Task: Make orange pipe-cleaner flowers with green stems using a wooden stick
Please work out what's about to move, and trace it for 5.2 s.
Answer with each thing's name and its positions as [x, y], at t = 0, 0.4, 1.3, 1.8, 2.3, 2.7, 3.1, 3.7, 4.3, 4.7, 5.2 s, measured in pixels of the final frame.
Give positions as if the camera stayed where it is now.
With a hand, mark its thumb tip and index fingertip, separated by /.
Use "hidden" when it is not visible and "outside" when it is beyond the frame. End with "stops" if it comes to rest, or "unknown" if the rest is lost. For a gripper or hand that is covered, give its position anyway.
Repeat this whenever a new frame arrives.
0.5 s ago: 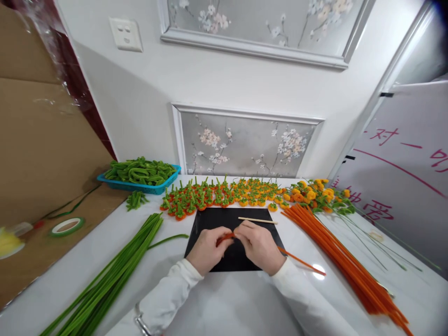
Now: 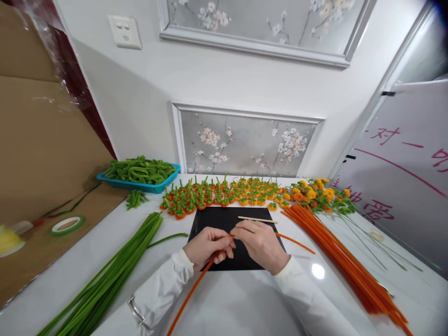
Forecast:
long orange pipe cleaner: [232, 237] [235, 238] [235, 239] [236, 236] [232, 238] [230, 237] [231, 238] [234, 239] [247, 228] [262, 223] [284, 222]
left hand: [235, 237]/[234, 248] [228, 240]/[231, 249] [229, 240]/[232, 248] [231, 237]/[234, 241] [238, 241]/[237, 251] [225, 241]/[228, 254] [233, 239]/[237, 245] [227, 240]/[228, 247] [218, 238]/[222, 244] [207, 226]/[210, 230] [216, 227]/[223, 229]
right hand: [240, 232]/[231, 236] [244, 239]/[242, 249] [240, 239]/[240, 244] [238, 239]/[240, 244] [241, 233]/[235, 243] [241, 235]/[230, 240] [241, 233]/[233, 238] [244, 236]/[234, 239] [264, 227]/[259, 230] [283, 221]/[282, 229] [307, 218]/[302, 223]

